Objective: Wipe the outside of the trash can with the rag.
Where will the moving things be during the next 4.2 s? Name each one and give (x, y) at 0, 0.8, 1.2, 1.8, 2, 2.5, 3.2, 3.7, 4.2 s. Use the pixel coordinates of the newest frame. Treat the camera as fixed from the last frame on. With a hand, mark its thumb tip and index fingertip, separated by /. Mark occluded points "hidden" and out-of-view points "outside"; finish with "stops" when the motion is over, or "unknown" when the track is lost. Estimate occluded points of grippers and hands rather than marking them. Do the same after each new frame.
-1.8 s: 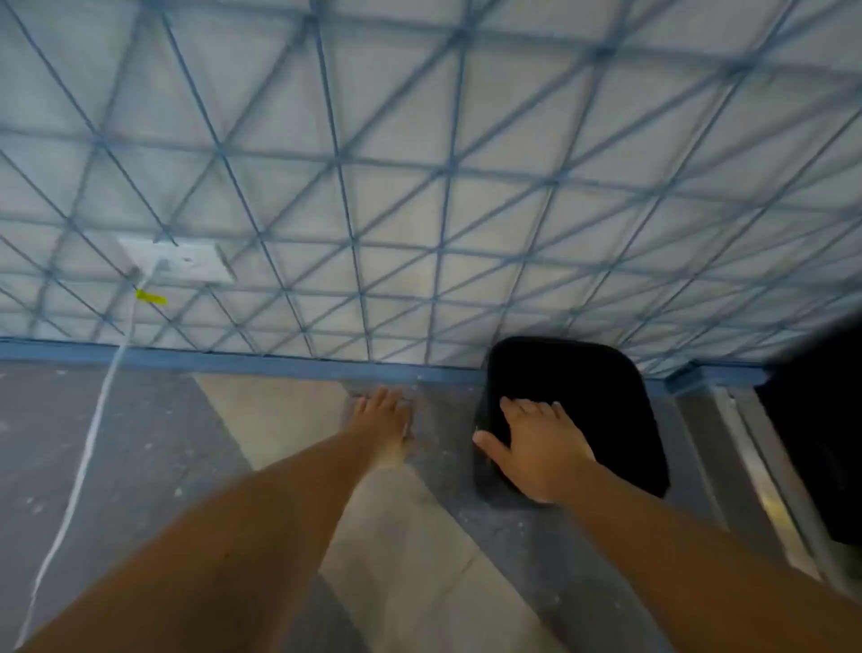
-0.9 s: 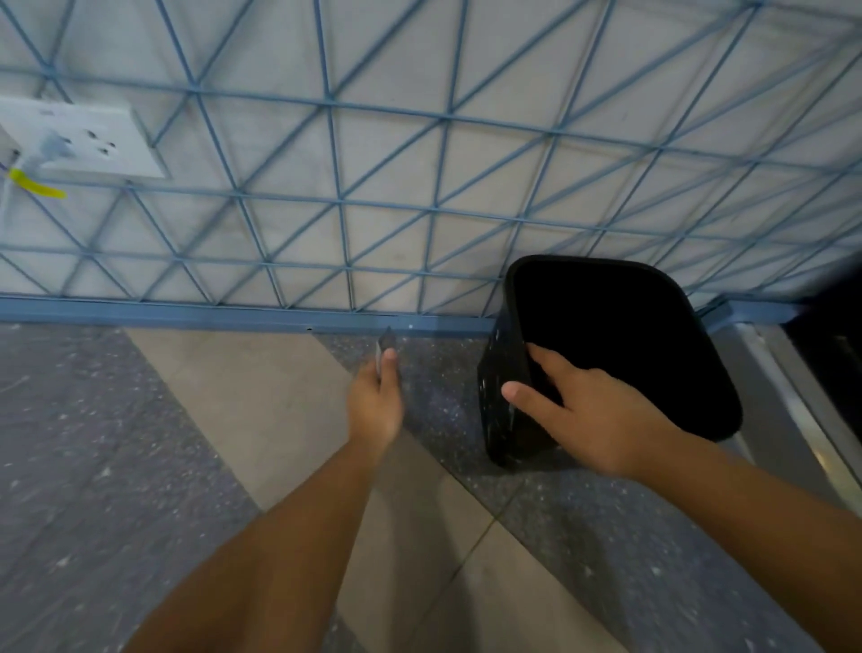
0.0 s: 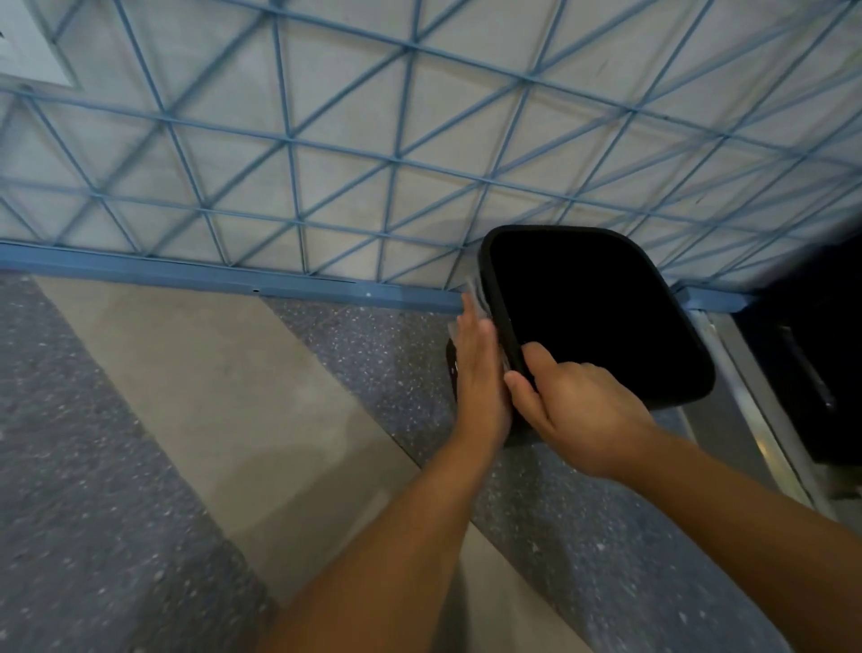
gray rag: (475, 316) (479, 320) (469, 294) (473, 316) (468, 303) (468, 301) (467, 296) (468, 295) (462, 281)
left hand: (494, 308)/(478, 295) (480, 301)/(479, 289) (480, 288)/(480, 281) (476, 296)/(471, 290) (474, 293)/(468, 280) (477, 291)/(467, 276) (468, 281)/(480, 281) (466, 270)/(480, 279) (467, 265)/(489, 278)
right hand: (503, 372)/(521, 373) (508, 387)/(528, 391) (508, 389)/(532, 393) (507, 382)/(527, 386) (502, 382)/(526, 385) (499, 376)/(519, 376) stops

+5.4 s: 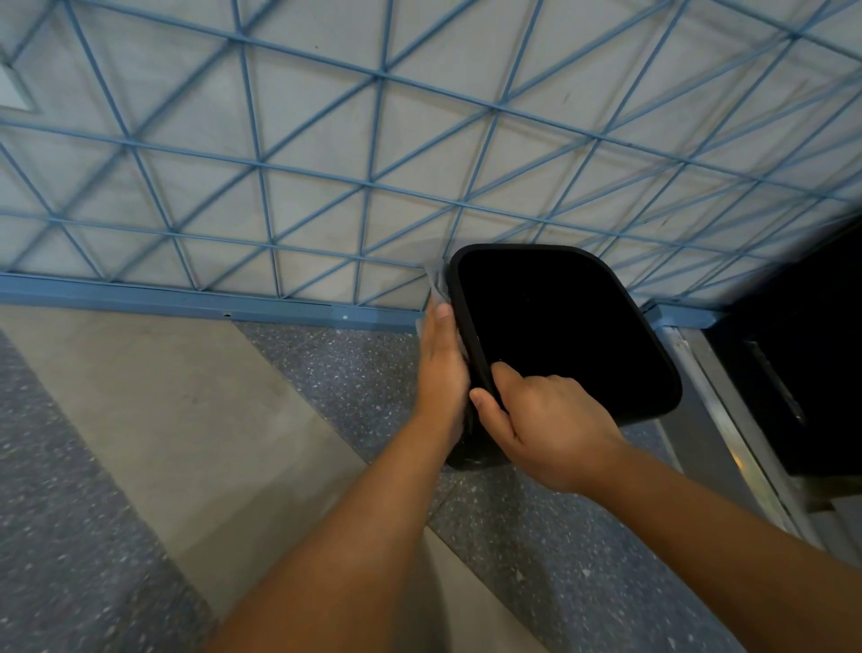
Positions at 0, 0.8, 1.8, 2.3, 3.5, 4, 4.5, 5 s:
black trash can: (555, 342) (556, 341) (537, 341) (526, 340) stops
gray rag: (438, 299) (438, 313) (433, 376) (441, 377) (437, 374) (438, 383) (438, 394) (441, 384)
left hand: (444, 299)/(461, 304) (448, 302)/(449, 301) (425, 365)/(437, 345) (450, 371)/(428, 340) (465, 374)/(440, 343) (459, 372)/(446, 341) (462, 384)/(439, 353) (473, 394)/(446, 355)

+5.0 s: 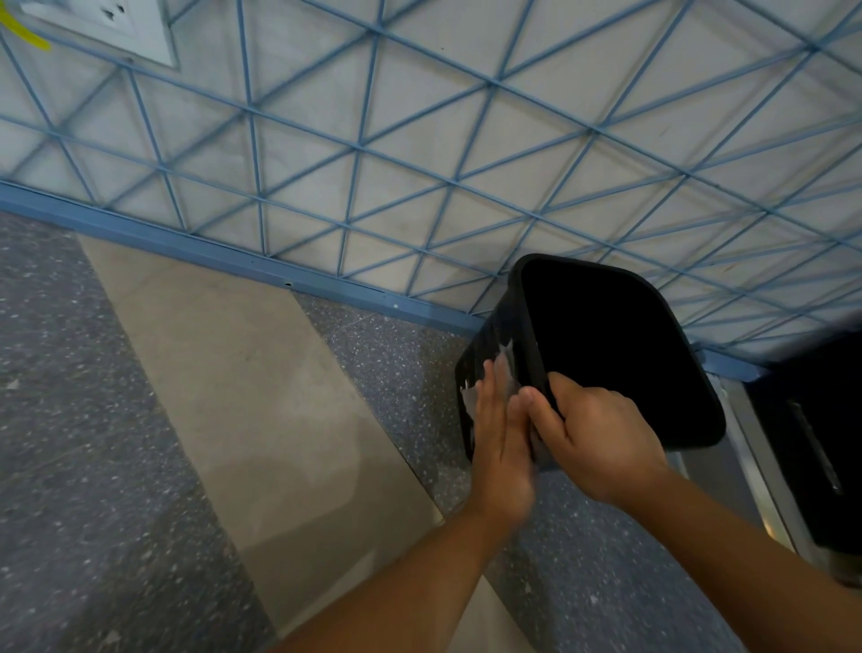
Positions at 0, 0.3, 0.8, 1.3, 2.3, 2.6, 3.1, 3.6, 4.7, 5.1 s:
gray rag: (498, 382) (492, 397) (495, 385) (496, 376) (489, 404) (494, 399) (491, 376) (488, 390) (448, 421) (462, 395)
left hand: (530, 397)/(507, 356) (523, 394)/(497, 354) (532, 403)/(510, 360) (534, 383)/(509, 343) (517, 403)/(493, 366) (521, 395)/(496, 357) (528, 391)/(503, 349) (511, 381)/(490, 352) (434, 397)/(446, 401) (457, 382)/(449, 374)

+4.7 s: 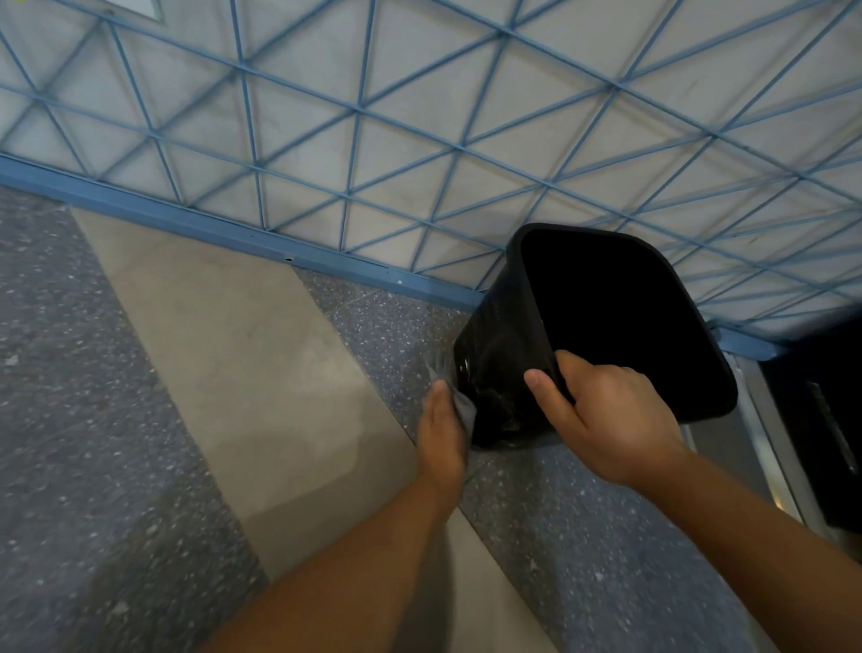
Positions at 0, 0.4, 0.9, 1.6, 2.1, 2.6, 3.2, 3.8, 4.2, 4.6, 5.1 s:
gray rag: (454, 399) (469, 372) (479, 357) (464, 353) (467, 362) (478, 358) (480, 385) (469, 383) (483, 379) (477, 390) (487, 386)
left hand: (440, 374)/(452, 379) (464, 358)/(455, 351) (490, 342)/(472, 326) (477, 334)/(469, 325) (475, 344)/(463, 328) (488, 347)/(478, 320) (488, 375)/(471, 347) (471, 372)/(455, 351) (489, 379)/(472, 352) (481, 388)/(465, 363) (504, 379)/(478, 351)

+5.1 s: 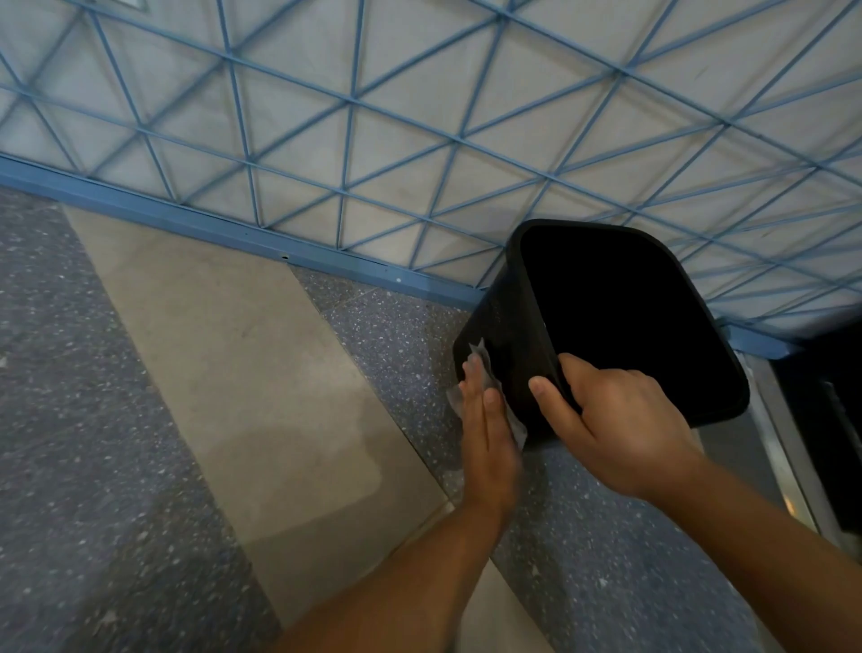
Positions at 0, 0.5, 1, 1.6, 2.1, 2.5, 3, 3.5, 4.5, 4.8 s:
gray rag: (486, 388) (475, 398) (472, 300) (476, 315) (463, 360) (504, 366) (492, 350) (460, 388) (454, 381) (493, 461)
left hand: (503, 382)/(477, 352) (471, 397)/(462, 371) (462, 289)/(438, 256) (475, 310)/(480, 298) (464, 364)/(463, 356) (494, 355)/(497, 324) (516, 375)/(502, 331) (465, 405)/(454, 379) (463, 376)/(472, 388) (478, 436)/(479, 443)

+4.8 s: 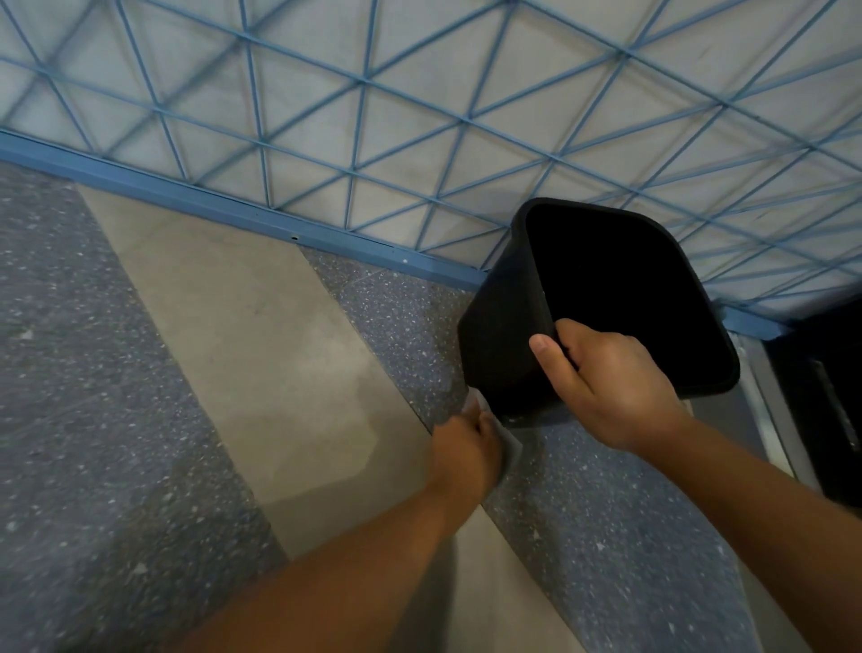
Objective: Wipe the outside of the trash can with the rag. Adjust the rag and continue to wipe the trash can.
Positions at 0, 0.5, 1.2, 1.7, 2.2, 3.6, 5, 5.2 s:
black trash can: (598, 307) (593, 305) (603, 308) (601, 325) (612, 343) (599, 315) stops
gray rag: (497, 432) (458, 310) (471, 418) (416, 380) (417, 360) (475, 284) (478, 293) (483, 290)
left hand: (483, 408)/(483, 416) (456, 311)/(459, 312) (464, 391)/(471, 410) (419, 335)/(434, 336) (420, 332)/(442, 340) (484, 278)/(476, 264) (488, 302)/(475, 265) (497, 299)/(483, 262)
right hand: (539, 337)/(561, 371) (538, 341)/(566, 374) (525, 318)/(558, 357) (600, 412)/(590, 383) (545, 342)/(570, 379) (511, 359)/(523, 366) stops

